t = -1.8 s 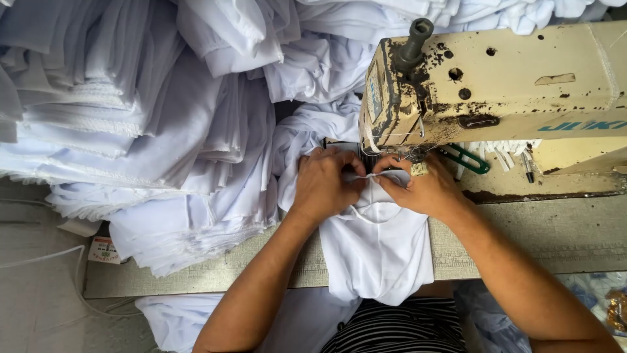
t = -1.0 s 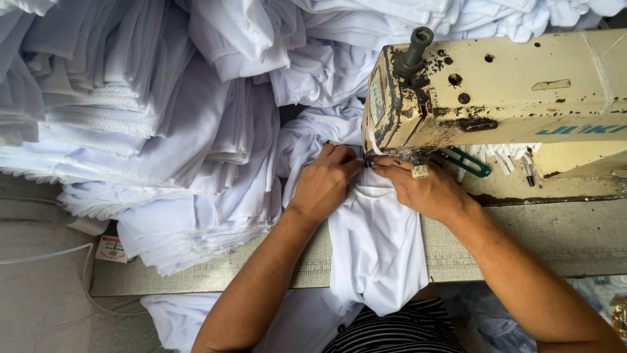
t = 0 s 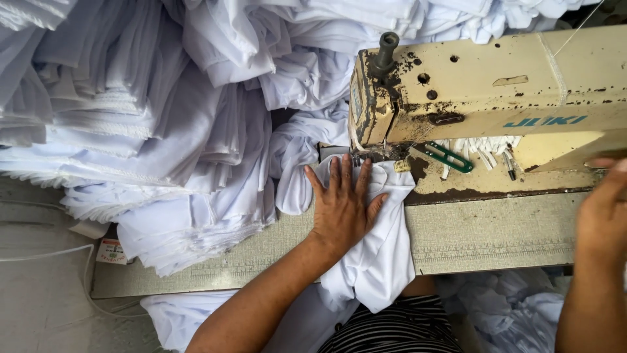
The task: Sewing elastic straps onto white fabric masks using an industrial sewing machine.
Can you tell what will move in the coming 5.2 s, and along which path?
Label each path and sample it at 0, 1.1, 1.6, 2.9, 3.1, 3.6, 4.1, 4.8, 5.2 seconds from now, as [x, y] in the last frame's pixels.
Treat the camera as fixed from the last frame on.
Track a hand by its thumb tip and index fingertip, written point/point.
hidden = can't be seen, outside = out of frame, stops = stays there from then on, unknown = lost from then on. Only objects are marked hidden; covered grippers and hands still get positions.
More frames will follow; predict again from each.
white fabric mask piece: [377, 240] [328, 205] [314, 223] [317, 200] [322, 188] [340, 225] [319, 227] [321, 191] [322, 186]
white elastic strap: hidden [347, 182] [369, 211] hidden hidden hidden [366, 213] hidden hidden
left hand: [387, 196]/[371, 156] [262, 242]/[284, 220] [367, 279]/[374, 258] [326, 182]/[333, 176] [324, 201]/[324, 187] [354, 191]/[348, 181] [367, 298]/[387, 266] [353, 211]/[363, 201] [328, 184]/[337, 172]

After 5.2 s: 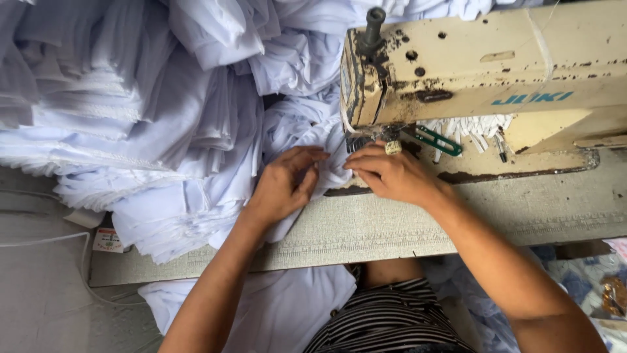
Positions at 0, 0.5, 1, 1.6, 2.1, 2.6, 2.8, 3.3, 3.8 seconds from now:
white fabric mask piece: [315, 172] [312, 175] [320, 214] [312, 189] [306, 172] [308, 206] [302, 197] [303, 179] [303, 193]
left hand: [321, 168]/[330, 157] [363, 206]/[369, 182] [367, 281]/[374, 252] [356, 216]/[350, 202] [337, 185]/[342, 176] [366, 284]/[345, 285] [364, 230]/[347, 227] [345, 190]/[355, 177] [359, 245]/[349, 235]
right hand: [360, 174]/[347, 168] [342, 256]/[347, 247] [374, 240]/[376, 195] [366, 260]/[360, 251] [364, 207]/[352, 204] [373, 254]/[363, 245] [368, 265]/[360, 255] [370, 222]/[357, 218] [362, 250]/[362, 245]

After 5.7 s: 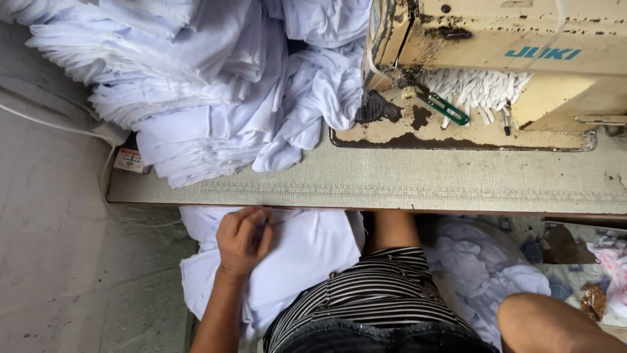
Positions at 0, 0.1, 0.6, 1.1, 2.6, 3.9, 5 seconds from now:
white fabric mask piece: [299, 255] [297, 252] [290, 261] [283, 274] [270, 245] [299, 251] [371, 203]
left hand: [271, 215]/[266, 209] [271, 219]/[268, 214] [283, 238]/[274, 223] [293, 250]/[253, 204] [330, 224]/[331, 227] [247, 265]/[275, 229] [363, 191]/[369, 172]

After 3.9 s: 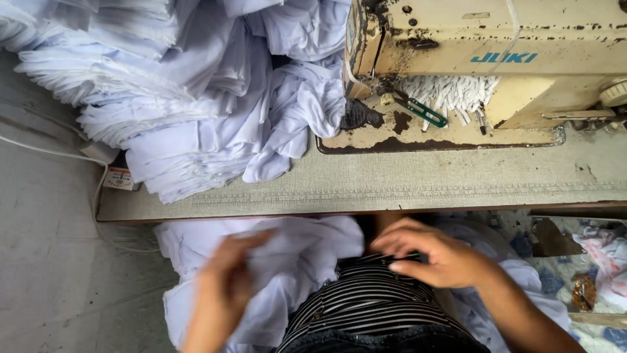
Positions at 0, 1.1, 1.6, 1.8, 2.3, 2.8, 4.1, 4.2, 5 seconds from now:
white fabric mask piece: [289, 260] [355, 210] [354, 186] [360, 179] [358, 168] [355, 161] [351, 119] stops
white elastic strap: hidden hidden hidden hidden hidden hidden [334, 161] [339, 158] [335, 195]
left hand: [241, 279]/[266, 242] [348, 200]/[353, 182] [360, 162]/[354, 163] [349, 161]/[347, 169] [330, 111]/[332, 107] [335, 99]/[337, 92] [235, 153]/[240, 151] [237, 156]/[241, 153] [348, 178]/[350, 160]
right hand: [392, 271]/[373, 253] [390, 202]/[377, 197] [361, 182]/[367, 176] [388, 171]/[381, 171] [366, 110]/[380, 117] [456, 96]/[463, 105] [424, 180]/[419, 169] [431, 174]/[428, 163] [347, 182]/[351, 174]

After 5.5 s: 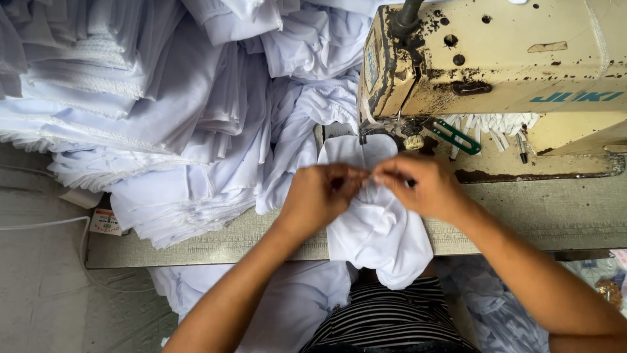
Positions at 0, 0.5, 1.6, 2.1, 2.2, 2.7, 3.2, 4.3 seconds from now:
white fabric mask piece: [375, 218] [370, 202] [371, 198] [374, 217] [377, 219] [382, 215] [347, 196] [363, 195]
white elastic strap: [364, 201] [367, 191] [363, 177] hidden hidden hidden hidden hidden
left hand: [365, 183]/[368, 176] [360, 159]/[360, 156] [344, 145]/[354, 145] [387, 167]/[370, 131] [395, 172]/[369, 134] [386, 173]/[376, 136] [361, 162]/[365, 151] [370, 233]/[364, 215]
right hand: [378, 181]/[376, 178] [371, 157]/[372, 155] [387, 152]/[370, 149] [549, 137]/[556, 144] unknown

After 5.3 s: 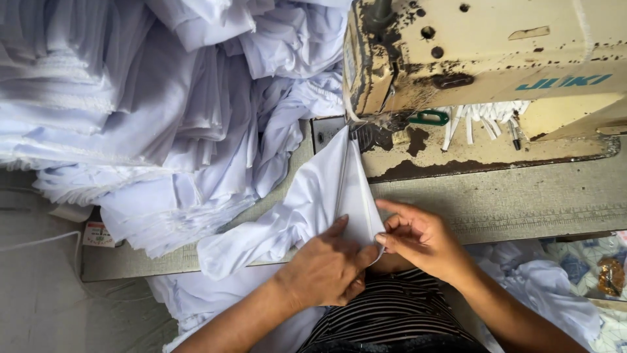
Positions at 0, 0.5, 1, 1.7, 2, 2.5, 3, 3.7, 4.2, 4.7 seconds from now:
white fabric mask piece: [313, 206] [309, 192] [311, 176] [300, 179] [306, 199] [300, 201] [300, 177] [305, 174] [312, 201] [304, 189]
left hand: [364, 283]/[376, 247] [347, 203]/[356, 187] [332, 160]/[339, 147] [374, 193]/[367, 174] [374, 241]/[361, 239] [372, 249]/[344, 250] [348, 185]/[353, 177] [358, 230]/[372, 211] [369, 274]/[365, 260] [345, 200]/[355, 185]
right hand: [382, 245]/[378, 202] [367, 253]/[358, 242] [365, 183]/[353, 181] [353, 254]/[356, 243] [389, 228]/[378, 224] [377, 249]/[370, 246] [371, 210]/[359, 209] [346, 228]/[345, 217] [382, 235]/[376, 214] [365, 255]/[359, 241]

